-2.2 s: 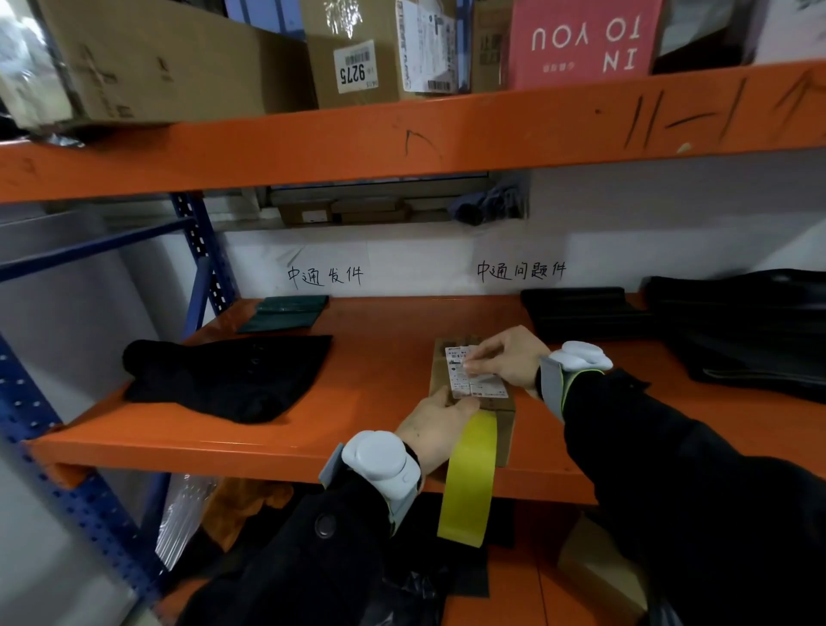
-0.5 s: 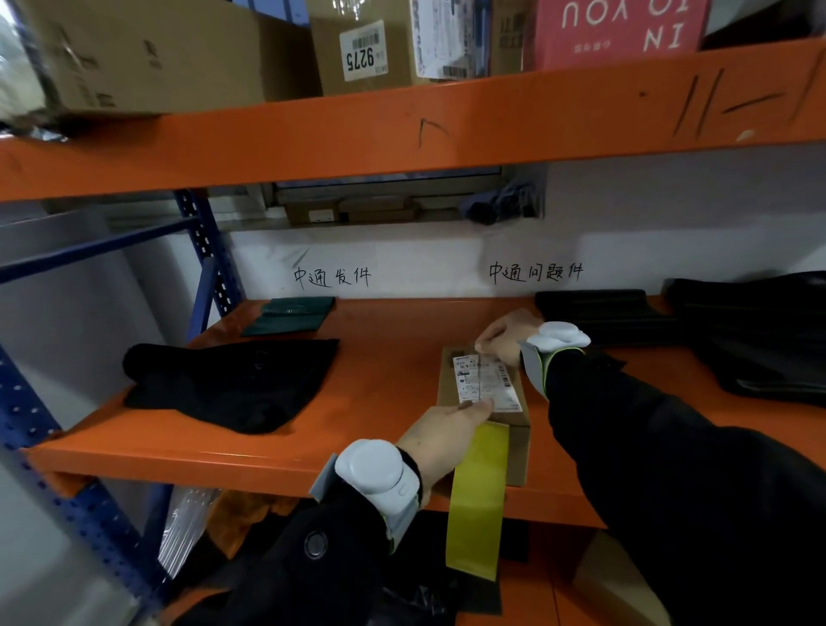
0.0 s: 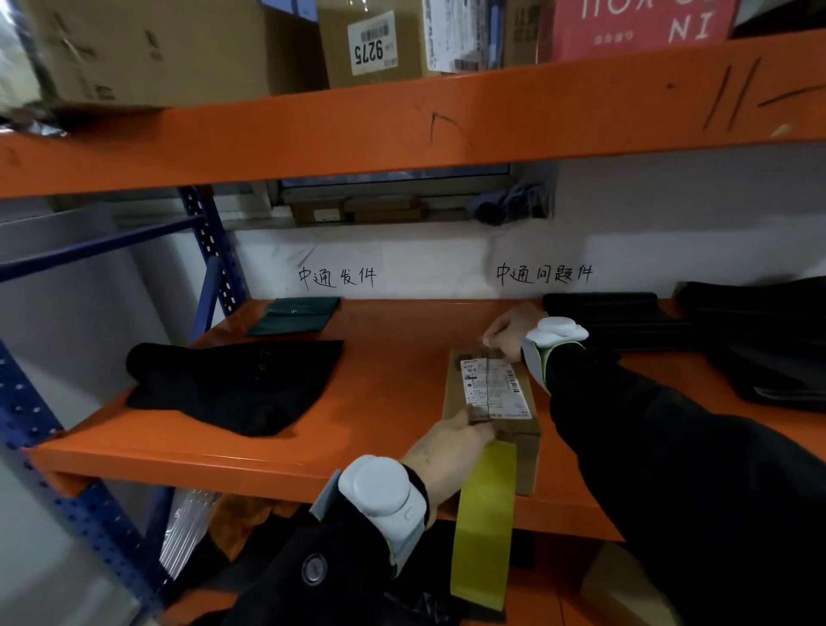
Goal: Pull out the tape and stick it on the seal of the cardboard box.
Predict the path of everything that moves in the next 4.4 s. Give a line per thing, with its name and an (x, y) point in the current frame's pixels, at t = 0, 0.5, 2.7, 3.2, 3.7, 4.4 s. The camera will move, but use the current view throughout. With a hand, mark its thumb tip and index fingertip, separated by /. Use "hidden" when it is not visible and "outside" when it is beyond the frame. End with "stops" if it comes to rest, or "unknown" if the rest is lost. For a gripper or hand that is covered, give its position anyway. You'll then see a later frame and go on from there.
yellowish packing tape roll: (484, 523) (478, 522) (474, 521) (472, 521) stops
left hand: (500, 422)/(497, 410) (491, 421)/(477, 390) (490, 407)/(490, 400) (487, 406)/(488, 394) (490, 409)/(486, 396) (478, 414)/(482, 403)
right hand: (491, 341)/(489, 340) (479, 335)/(490, 331) (492, 335)/(502, 332) (484, 344)/(491, 341) (486, 342)/(494, 336) (463, 347)/(479, 338)

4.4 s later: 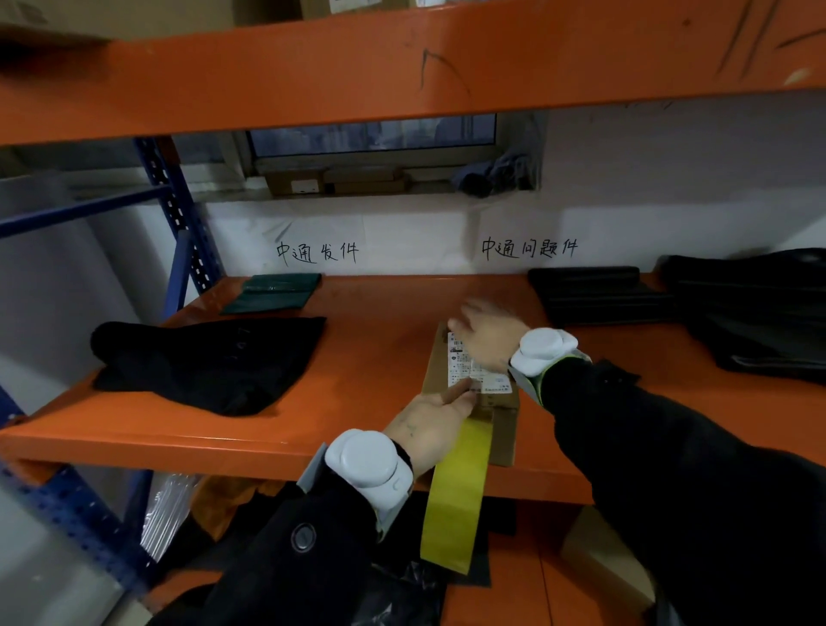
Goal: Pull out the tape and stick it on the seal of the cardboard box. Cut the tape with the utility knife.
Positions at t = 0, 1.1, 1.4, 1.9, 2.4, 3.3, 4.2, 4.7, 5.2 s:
yellowish packing tape roll: (457, 493) (447, 518) (444, 514) (448, 504) (450, 502) (445, 498) stops
yellow and black utility knife: hidden hidden hidden hidden hidden (655, 411) (591, 394) (579, 415) (557, 418)
left hand: (468, 385)/(472, 375) (451, 422)/(459, 386) (457, 417)/(466, 384) (465, 403)/(472, 373) stops
right hand: (451, 319)/(467, 310) (451, 384)/(455, 353) (459, 395)/(460, 349) (464, 392)/(467, 341) (468, 393)/(470, 342) (477, 387)/(476, 348) (567, 377)/(578, 385) (560, 375)/(545, 411) (542, 409)/(534, 387)

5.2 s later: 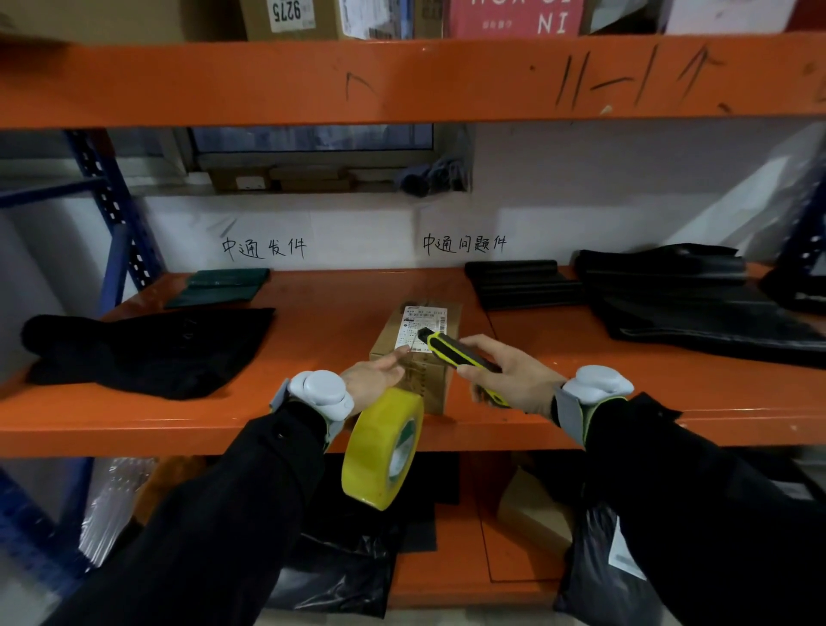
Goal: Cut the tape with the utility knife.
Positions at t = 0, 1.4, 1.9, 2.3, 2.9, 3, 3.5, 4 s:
yellow and black utility knife: (465, 365) (466, 377) (464, 377) (461, 379) (456, 377) (457, 377) (460, 380) (450, 377)
left hand: (401, 365)/(408, 344) (397, 346)/(394, 358) (393, 346)/(394, 354) (397, 346)/(415, 343) (396, 332)/(416, 340) (396, 332)/(417, 339) (404, 341)/(413, 343) (403, 341)/(410, 344)
right hand: (459, 365)/(454, 350) (472, 387)/(484, 386) (465, 386)/(485, 382) (464, 389)/(482, 382) (456, 388)/(457, 380) (458, 388)/(460, 380) (463, 388)/(463, 379) (451, 387)/(446, 374)

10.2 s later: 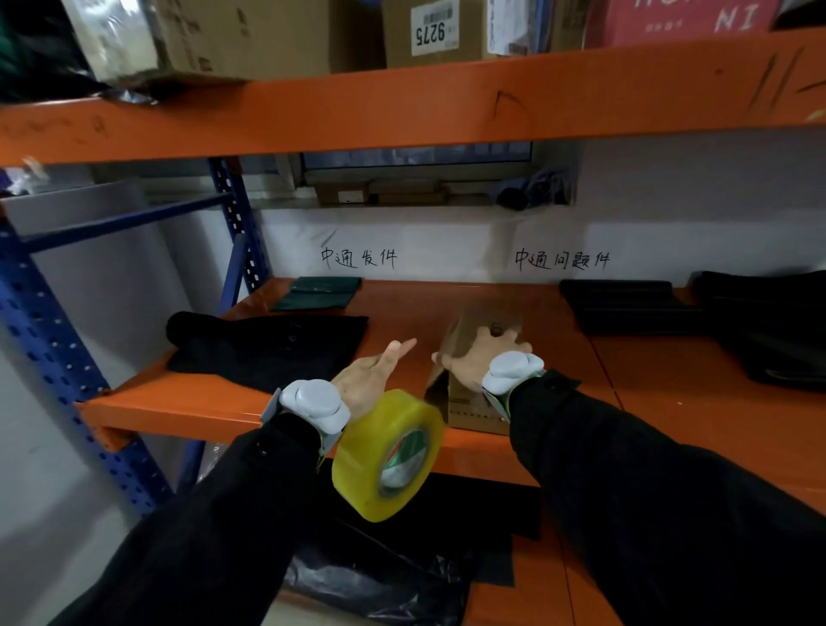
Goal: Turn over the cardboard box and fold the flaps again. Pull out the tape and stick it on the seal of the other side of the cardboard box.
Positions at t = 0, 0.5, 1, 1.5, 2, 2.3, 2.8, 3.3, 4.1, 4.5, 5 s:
small cardboard box: (478, 374) (511, 370) (531, 375) (528, 377) (532, 380) (535, 380) stops
yellowish packing tape roll: hidden hidden (458, 444) (462, 454) (476, 455) (483, 446) (492, 443) (500, 448) (508, 462) (524, 440) (492, 430)
right hand: (435, 354)/(488, 331) (528, 350)/(537, 325) (541, 324)/(530, 308) (521, 340)/(535, 357) (533, 345)/(519, 363) (534, 340)/(518, 366) (521, 355)/(534, 376) (535, 384)/(541, 392) (576, 434)/(523, 384) (545, 433)/(519, 345) (483, 416)/(490, 345)

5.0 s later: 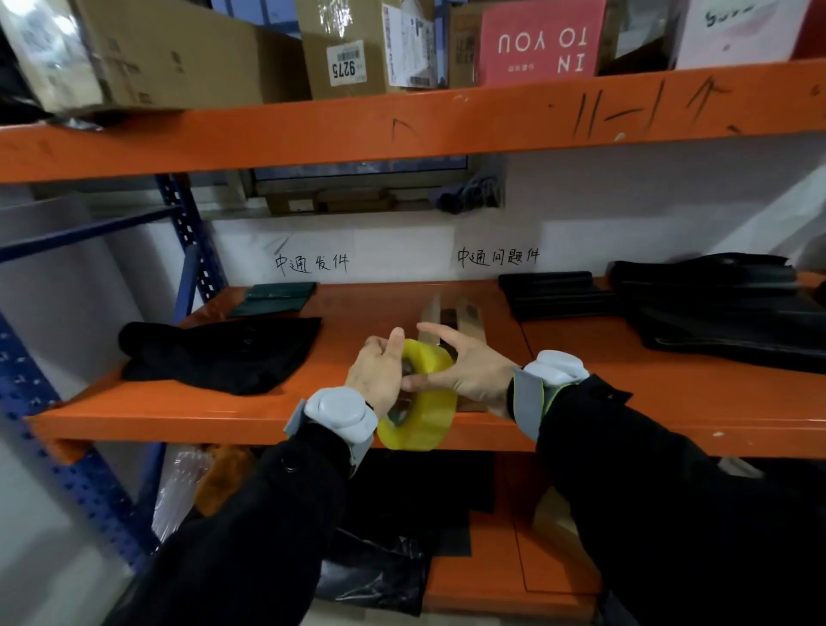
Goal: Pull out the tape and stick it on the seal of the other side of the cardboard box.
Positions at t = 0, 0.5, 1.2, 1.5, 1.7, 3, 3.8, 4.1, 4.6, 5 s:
yellowish packing tape roll: (416, 395) (396, 405) (391, 418) (396, 420) (396, 419) (397, 419) (402, 411) stops
left hand: (394, 324)/(394, 350) (368, 328)/(376, 341) (387, 334)/(393, 354) (396, 334)/(401, 355) (397, 333)/(403, 351) (400, 334)/(405, 355) (401, 331)/(396, 345) (399, 330)/(396, 345) (392, 326)/(391, 339) (391, 327)/(390, 343)
right hand: (401, 380)/(413, 326) (395, 363)/(406, 347) (401, 364)/(392, 365) (403, 365)/(403, 369) (404, 370)/(406, 368) (410, 369)/(407, 366) (423, 360)/(442, 373) (423, 358)/(431, 369) (405, 350)/(408, 352) (417, 347)/(422, 363)

